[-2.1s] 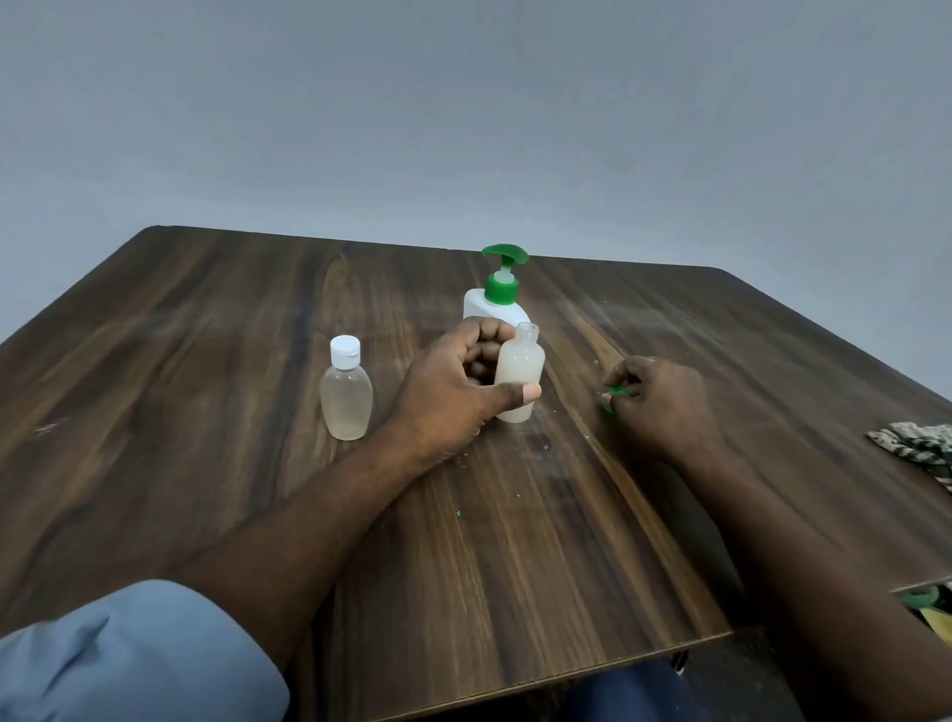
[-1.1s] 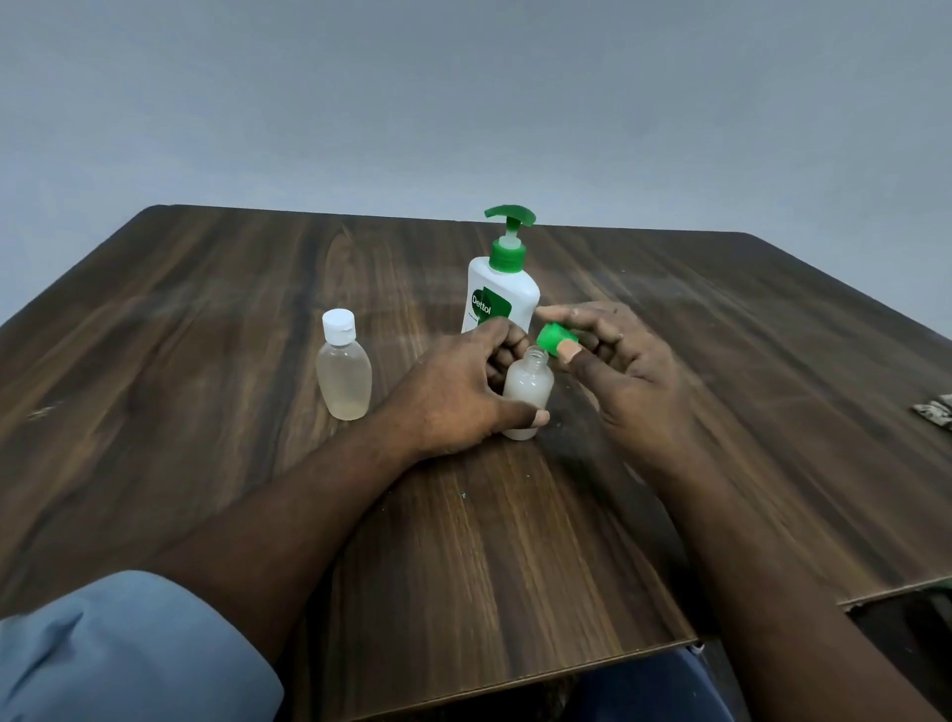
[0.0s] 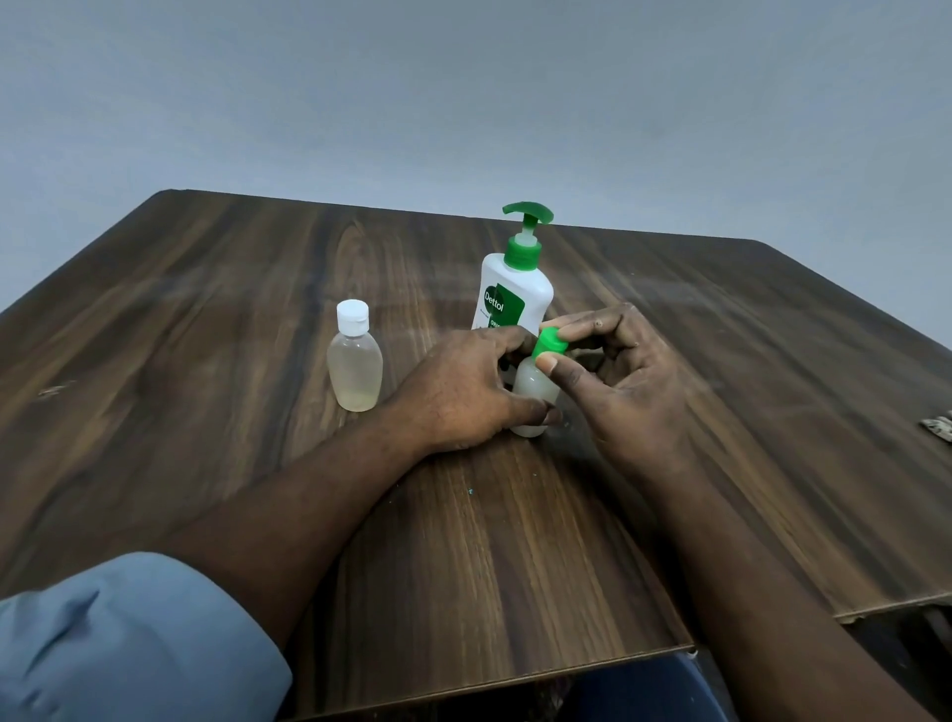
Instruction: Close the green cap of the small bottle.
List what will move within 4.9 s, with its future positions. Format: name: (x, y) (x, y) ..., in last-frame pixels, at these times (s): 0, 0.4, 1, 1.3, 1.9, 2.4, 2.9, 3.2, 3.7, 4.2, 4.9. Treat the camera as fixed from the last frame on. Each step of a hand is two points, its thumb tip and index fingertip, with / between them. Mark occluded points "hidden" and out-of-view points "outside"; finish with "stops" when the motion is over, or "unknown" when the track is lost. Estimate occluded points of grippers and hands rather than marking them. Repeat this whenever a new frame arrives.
left hand: (558, 416)/(543, 374) (559, 415)/(548, 366) (565, 417)/(543, 367) stops

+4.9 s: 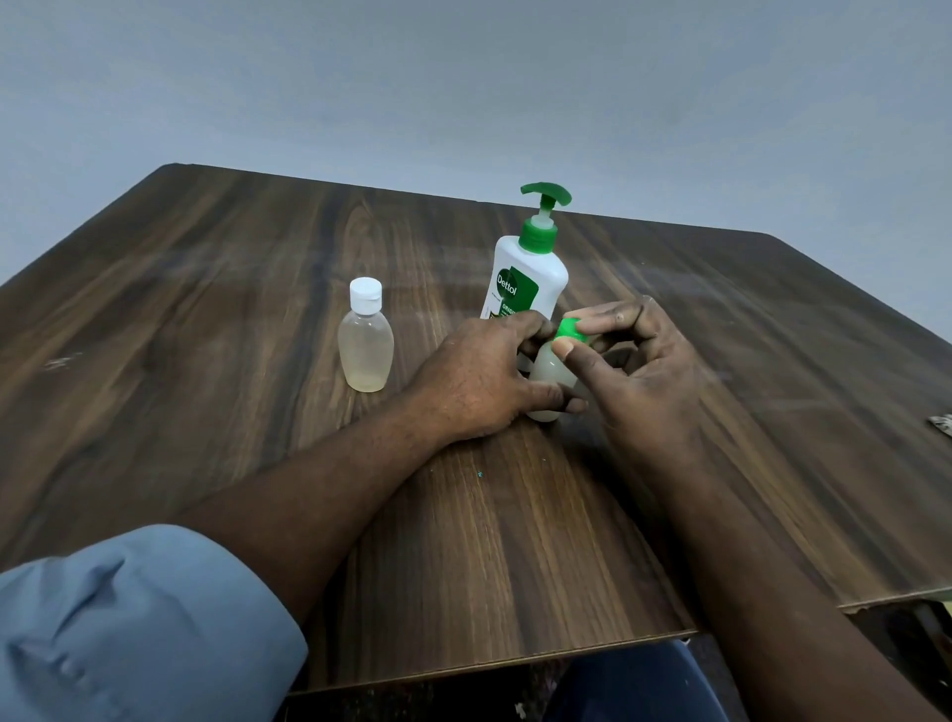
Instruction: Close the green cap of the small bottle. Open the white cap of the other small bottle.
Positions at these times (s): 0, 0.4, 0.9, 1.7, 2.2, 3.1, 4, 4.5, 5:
small cloudy bottle: (550, 377) (550, 377) (552, 376) (499, 411) (259, 364) (284, 326) stops
green cap: (570, 330) (569, 332) (571, 333) (510, 367) (249, 312) (278, 275) stops
small clear oval bottle: (366, 350) (366, 350) (366, 350) (366, 350) (366, 350) (403, 333) (423, 335) stops
white cap: (364, 295) (364, 295) (364, 295) (364, 295) (364, 295) (408, 290) (420, 282) stops
left hand: (583, 398)/(562, 347) (579, 395)/(559, 346) (574, 392)/(555, 358) (537, 425)/(493, 397) (315, 381)/(238, 331) (426, 330)/(415, 320) (413, 333)/(426, 307) (440, 331)/(432, 317) (433, 332)/(429, 309)
right hand: (562, 342)/(586, 331) (557, 343)/(585, 326) (566, 336)/(579, 318) (566, 336)/(553, 334) (396, 364)/(412, 324) (417, 355)/(426, 333) (394, 282)/(422, 282) (421, 284)/(423, 270) (408, 295)/(422, 249)

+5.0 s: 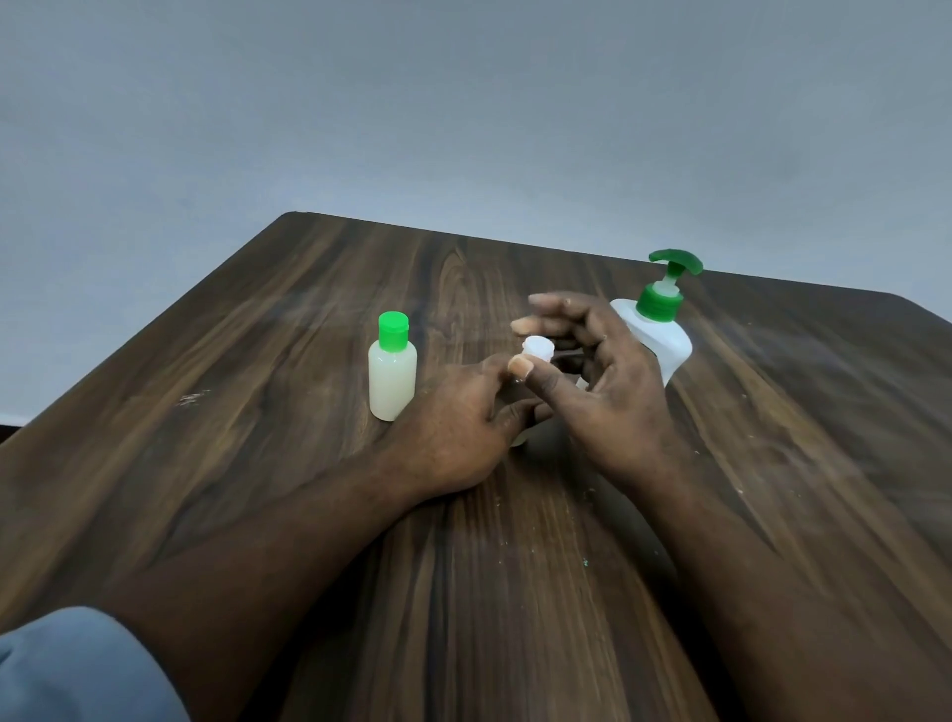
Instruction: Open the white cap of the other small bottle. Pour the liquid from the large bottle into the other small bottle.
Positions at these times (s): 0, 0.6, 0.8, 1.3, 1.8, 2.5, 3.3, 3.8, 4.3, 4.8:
small clear oval bottle: (521, 397) (523, 397) (522, 394) (515, 365) (509, 359) (512, 372) (586, 321) (598, 329) (603, 307) (583, 288)
white cap: (537, 350) (552, 344) (561, 329) (566, 323) hidden hidden hidden hidden hidden (514, 409)
left hand: (537, 395)/(532, 369) (541, 402)/(531, 376) (547, 398)/(522, 393) (543, 363)/(521, 345) (542, 360)/(518, 346) (549, 372)/(519, 358) (632, 316)/(585, 319) (633, 324)/(611, 292) (625, 305)/(611, 262) (575, 268)/(589, 272)
right hand: (520, 358)/(537, 312) (529, 349)/(535, 330) (556, 331)/(551, 312) (554, 325)/(561, 309) (509, 400)/(508, 403) (513, 396)/(520, 385) (699, 167)/(677, 212) (599, 210)/(616, 235) (587, 213)/(614, 234) (597, 214)/(615, 237)

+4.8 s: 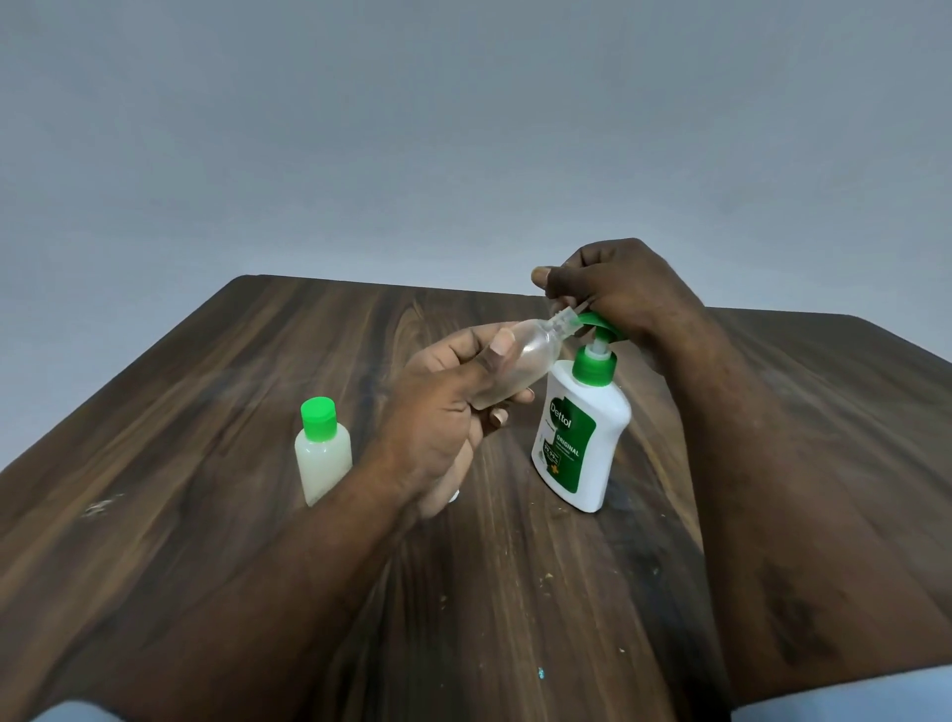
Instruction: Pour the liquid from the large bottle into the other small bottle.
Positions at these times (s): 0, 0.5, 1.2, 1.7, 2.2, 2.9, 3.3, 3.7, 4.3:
small clear oval bottle: (519, 359) (507, 366) (504, 371) stops
left hand: (506, 340)/(526, 339) (488, 348)/(515, 344) (493, 348)/(516, 355) (493, 353)/(514, 357) stops
right hand: (532, 276)/(554, 297) (522, 274)/(550, 310) (522, 270)/(554, 311) (517, 278)/(569, 314) (512, 277)/(571, 314) (517, 273)/(556, 314) (516, 280)/(563, 316) (516, 275)/(580, 304) (516, 275)/(576, 307)

